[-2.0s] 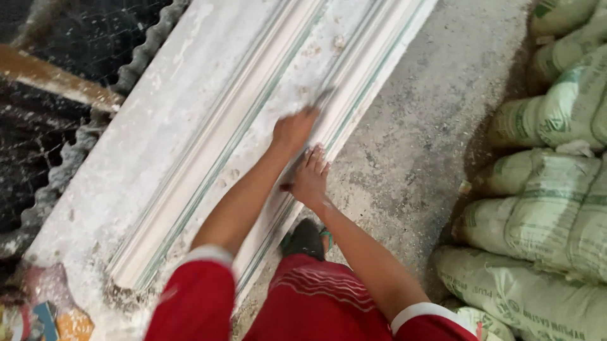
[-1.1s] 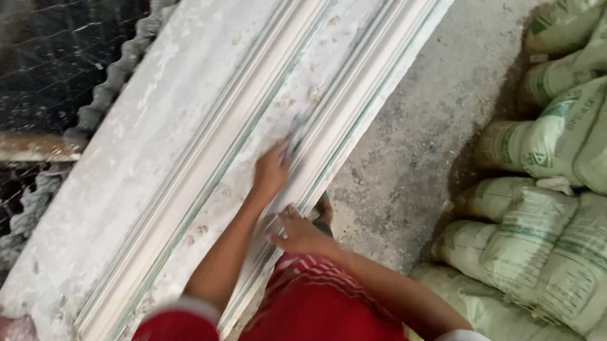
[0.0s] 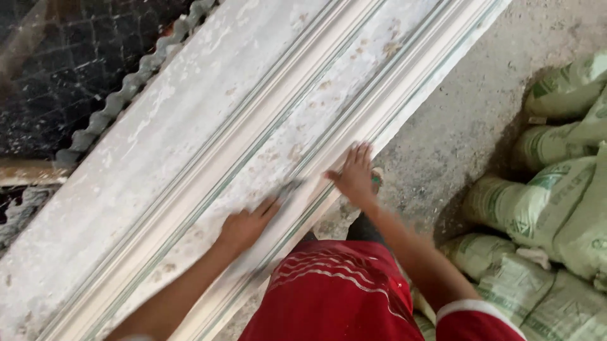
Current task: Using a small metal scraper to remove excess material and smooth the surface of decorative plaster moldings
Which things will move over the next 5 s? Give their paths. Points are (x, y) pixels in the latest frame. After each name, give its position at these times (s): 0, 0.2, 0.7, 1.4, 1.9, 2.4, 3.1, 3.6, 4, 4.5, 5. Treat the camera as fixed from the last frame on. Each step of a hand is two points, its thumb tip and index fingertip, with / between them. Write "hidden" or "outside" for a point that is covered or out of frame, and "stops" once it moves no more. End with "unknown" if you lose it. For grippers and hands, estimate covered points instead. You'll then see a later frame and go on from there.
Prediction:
small metal scraper with purple handle: (283, 195) (360, 108) (290, 174) (353, 96) (278, 199) (390, 73) (371, 93) (426, 15) (370, 75) outside (438, 13)
left hand: (252, 224)/(278, 202) (347, 126)/(363, 110) (284, 193)/(284, 174) (348, 112)/(350, 96) (245, 228)/(276, 205) (399, 75)/(386, 88) (355, 114)/(371, 96) (422, 30)/(423, 15) (368, 92)/(368, 73) outside (422, 39)/(438, 18)
right hand: (320, 174)/(354, 147) (325, 176)/(349, 151) (384, 105)/(411, 72) (379, 105)/(419, 59) (380, 98)/(422, 61) (381, 102)/(422, 65) (383, 99)/(418, 61) (452, 61)/(445, 43) outside (471, 1)/outside outside

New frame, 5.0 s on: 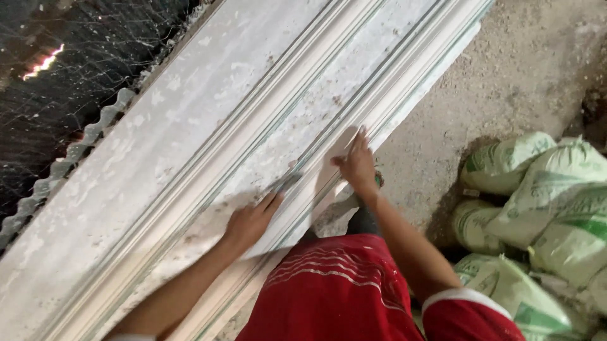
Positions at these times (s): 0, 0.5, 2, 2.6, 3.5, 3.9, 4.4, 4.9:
small metal scraper with purple handle: (283, 189) (373, 70) (386, 69) (372, 74) (418, 33) (419, 38) outside (417, 24)
left hand: (264, 218)/(281, 196) (364, 93)/(375, 78) (375, 93)/(387, 74) (369, 87)/(366, 74) (407, 51)/(419, 39) (404, 57)/(421, 39) outside (418, 39)/(414, 24)
right hand: (327, 161)/(359, 131) (385, 133)/(388, 116) (413, 57)/(449, 30) (470, 4)/outside (462, 8)/outside (465, 9)/outside (463, 9)/outside (461, 12)/outside

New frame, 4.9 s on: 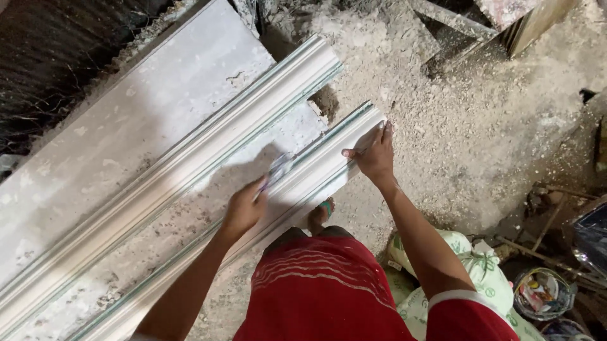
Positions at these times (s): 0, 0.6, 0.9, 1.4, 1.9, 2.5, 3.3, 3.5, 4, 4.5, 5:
small metal scraper with purple handle: (271, 176) (336, 132) (291, 200) (292, 213) (317, 190) (296, 235) (328, 196) (289, 231) (406, 123) (249, 332) outside
left hand: (267, 194)/(269, 175) (328, 146)/(338, 128) (282, 221)/(286, 200) (281, 234)/(289, 219) (308, 209)/(313, 195) (294, 246)/(305, 221) (313, 218)/(324, 205) (253, 265)/(284, 240) (385, 140)/(410, 118) (264, 339)/(249, 332) outside
right hand: (339, 155)/(384, 125) (344, 153)/(383, 126) (346, 155)/(383, 126) (360, 173)/(366, 174) (371, 173)/(366, 173) (384, 154)/(364, 155) (394, 157)/(372, 158) (393, 160)/(372, 159) (384, 190)/(374, 192) (313, 267)/(326, 264) outside

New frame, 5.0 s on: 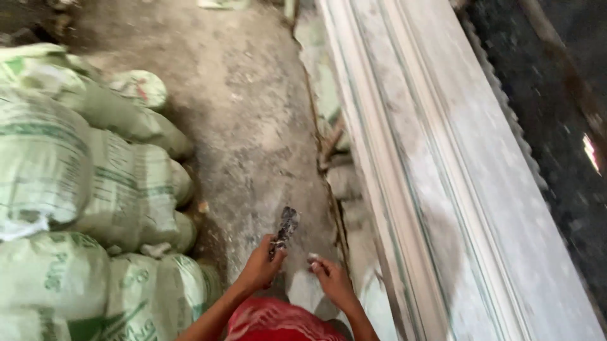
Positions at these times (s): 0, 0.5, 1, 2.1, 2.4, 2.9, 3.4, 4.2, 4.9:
small metal scraper with purple handle: (284, 232) (267, 177) (315, 65) outside outside outside outside outside outside
left hand: (285, 248)/(281, 239) (270, 169)/(253, 171) (320, 64)/(312, 74) outside outside outside outside outside outside
right hand: (313, 263)/(308, 258) (301, 173)/(297, 185) (316, 77)/(321, 71) outside outside outside outside outside (316, 5)/(316, 15)

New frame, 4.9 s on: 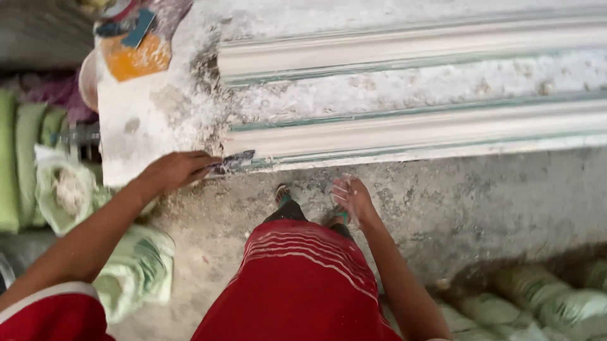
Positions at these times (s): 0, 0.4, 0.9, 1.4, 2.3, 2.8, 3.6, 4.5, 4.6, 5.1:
small metal scraper with purple handle: (228, 163) (306, 157) (264, 159) (357, 151) (487, 138) (378, 163) (396, 152) (507, 145) (502, 144) outside
left hand: (208, 170)/(220, 164) (287, 167)/(302, 159) (243, 169)/(260, 160) (345, 157)/(356, 152) (472, 145)/(478, 137) (341, 170)/(373, 164) (383, 165)/(389, 153) (497, 150)/(494, 143) (489, 151)/(488, 144) outside
right hand: (350, 179)/(343, 175) (329, 174)/(319, 171) (331, 183)/(322, 177) (360, 188)/(350, 180) (439, 176)/(420, 169) (484, 161)/(457, 157) (508, 159)/(478, 156) (531, 173)/(504, 165) (533, 165)/(505, 158) (574, 169)/(541, 166)

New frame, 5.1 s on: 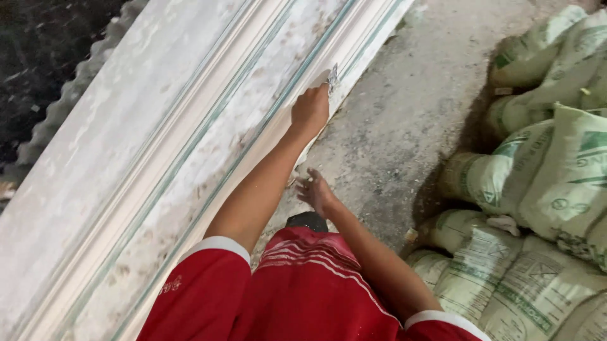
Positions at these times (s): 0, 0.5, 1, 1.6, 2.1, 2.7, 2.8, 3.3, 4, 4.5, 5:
small metal scraper with purple handle: (331, 82) (275, 165) (375, 32) (335, 76) outside (383, 4) outside outside outside outside outside
left hand: (323, 102)/(326, 94) (243, 206)/(271, 173) (368, 53)/(377, 45) (336, 92)/(333, 85) outside (380, 15)/(376, 18) outside outside outside outside outside
right hand: (313, 170)/(309, 169) (356, 90)/(349, 96) (361, 87)/(344, 102) (419, 6)/(401, 18) outside/(414, 15) outside/(422, 2) outside outside outside outside outside

